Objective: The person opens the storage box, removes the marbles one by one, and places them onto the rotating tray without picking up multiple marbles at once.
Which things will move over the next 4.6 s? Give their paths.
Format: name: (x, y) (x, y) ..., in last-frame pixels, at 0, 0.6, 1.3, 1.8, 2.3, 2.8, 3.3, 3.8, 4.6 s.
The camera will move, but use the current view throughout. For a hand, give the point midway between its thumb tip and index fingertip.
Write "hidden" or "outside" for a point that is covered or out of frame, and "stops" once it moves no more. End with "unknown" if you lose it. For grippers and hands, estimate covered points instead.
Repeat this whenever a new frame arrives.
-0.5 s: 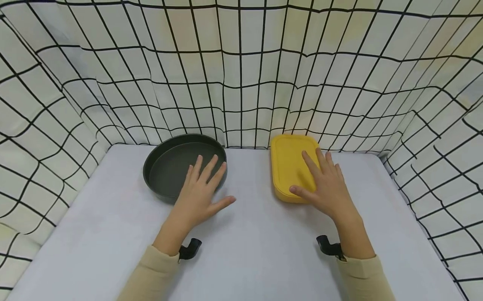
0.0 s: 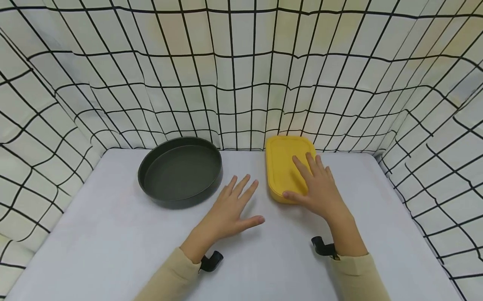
yellow box lid: (291, 167) (291, 167) (291, 167) (292, 167) (292, 167) (293, 165) (294, 162) (299, 158) (301, 159)
left hand: (250, 199) (258, 188) (264, 187) stops
right hand: (278, 176) (274, 182) (273, 185) (273, 187) (274, 186) (274, 184) (276, 179) (282, 175) (287, 173)

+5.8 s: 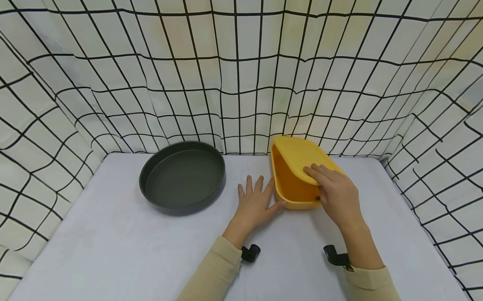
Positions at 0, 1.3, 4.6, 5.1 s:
yellow box lid: (307, 162) (336, 141) (363, 177) (359, 181)
right hand: (302, 173) (345, 159) (385, 196) (386, 185)

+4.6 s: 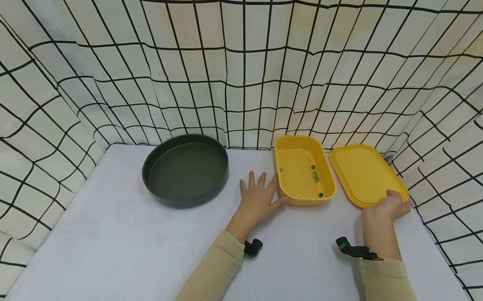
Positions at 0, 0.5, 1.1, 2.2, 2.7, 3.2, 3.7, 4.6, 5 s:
dark green round tray: (186, 170) (186, 170) (186, 170) (186, 170) (186, 170) (186, 170) (185, 171) (191, 172) (199, 170)
right hand: (388, 194) (391, 183) (351, 160) (309, 164) (285, 163) (273, 172) (272, 174) (274, 179) (274, 182)

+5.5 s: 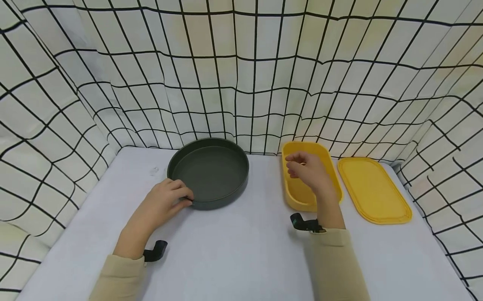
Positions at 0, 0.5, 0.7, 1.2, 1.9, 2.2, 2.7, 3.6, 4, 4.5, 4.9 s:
right hand: (276, 162) (234, 159) (227, 166) (221, 169) (213, 171) (208, 179) (204, 190) (201, 191) (220, 175) (280, 170) (296, 176)

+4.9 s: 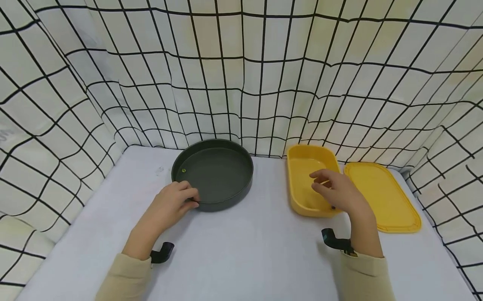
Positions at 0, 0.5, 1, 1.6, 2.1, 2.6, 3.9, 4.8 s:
right hand: (301, 179) (305, 192) (293, 201) (290, 204) (292, 203) (292, 204) (287, 185) (279, 180)

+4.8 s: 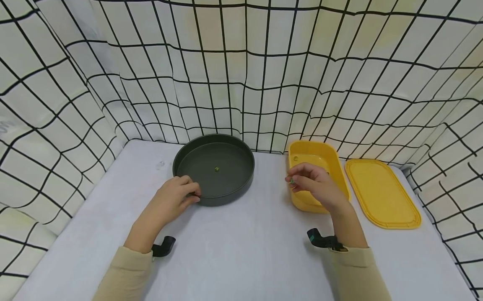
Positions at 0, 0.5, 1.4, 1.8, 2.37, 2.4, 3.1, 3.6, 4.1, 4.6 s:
green glass marble: (291, 181) (287, 183) (281, 186) (281, 186) (281, 186) (280, 186) (242, 188) (220, 183) (209, 190) hidden
right hand: (281, 176) (275, 176) (270, 178) (269, 179) (268, 179) (268, 179) (233, 185) (209, 176) (200, 184) (200, 190)

